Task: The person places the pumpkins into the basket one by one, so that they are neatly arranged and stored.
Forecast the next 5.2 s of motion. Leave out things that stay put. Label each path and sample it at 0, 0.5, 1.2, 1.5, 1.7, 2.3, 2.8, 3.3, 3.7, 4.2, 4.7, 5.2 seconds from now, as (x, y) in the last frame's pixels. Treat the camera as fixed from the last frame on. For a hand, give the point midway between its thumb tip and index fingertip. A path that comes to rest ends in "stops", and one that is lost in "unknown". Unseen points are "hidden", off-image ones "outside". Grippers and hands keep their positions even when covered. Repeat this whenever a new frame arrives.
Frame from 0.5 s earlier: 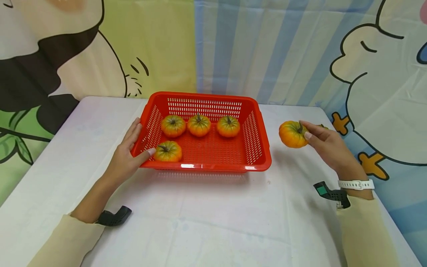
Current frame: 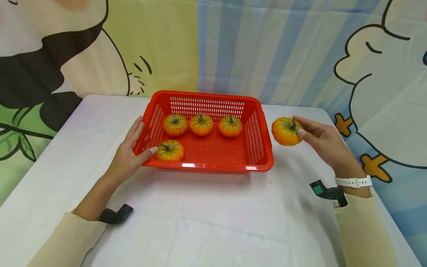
small orange pumpkin: (286, 131) (268, 127) (246, 127) (239, 122) (234, 117) (221, 113) (210, 118) (202, 130) (200, 135) (200, 144) (198, 147) (198, 153)
right hand: (293, 123) (275, 120) (252, 119) (243, 113) (239, 107) (224, 104) (211, 109) (200, 122) (198, 128) (195, 137) (193, 141) (194, 146)

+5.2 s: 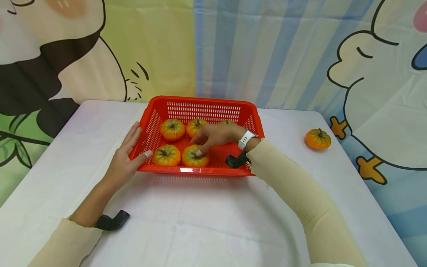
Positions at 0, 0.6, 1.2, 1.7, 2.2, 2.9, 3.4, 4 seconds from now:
right hand: (191, 150) (193, 149) (191, 141) (201, 122) (210, 121) (237, 116) (250, 119) (276, 116)

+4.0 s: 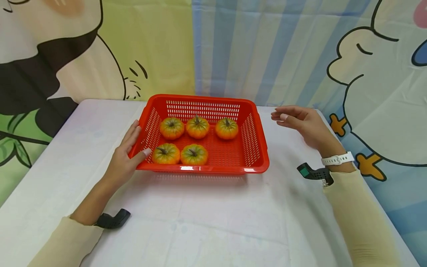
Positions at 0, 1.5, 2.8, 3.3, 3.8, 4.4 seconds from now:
small orange pumpkin: (318, 137) (318, 137) (316, 137) (313, 136) (309, 132) (297, 126)
right hand: (275, 114) (328, 121) (321, 131) (318, 131) (313, 127) (299, 121)

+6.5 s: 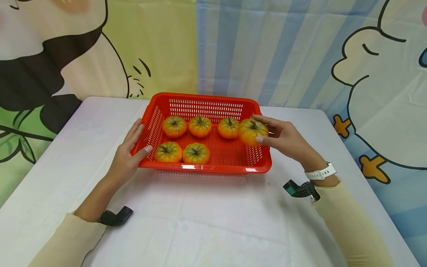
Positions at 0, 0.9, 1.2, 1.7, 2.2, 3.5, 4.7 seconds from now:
small orange pumpkin: (253, 132) (240, 136) (236, 142) (234, 140) (229, 141) (227, 155) (227, 155)
right hand: (253, 128) (238, 132) (233, 138) (231, 135) (225, 137) (225, 148) (233, 132)

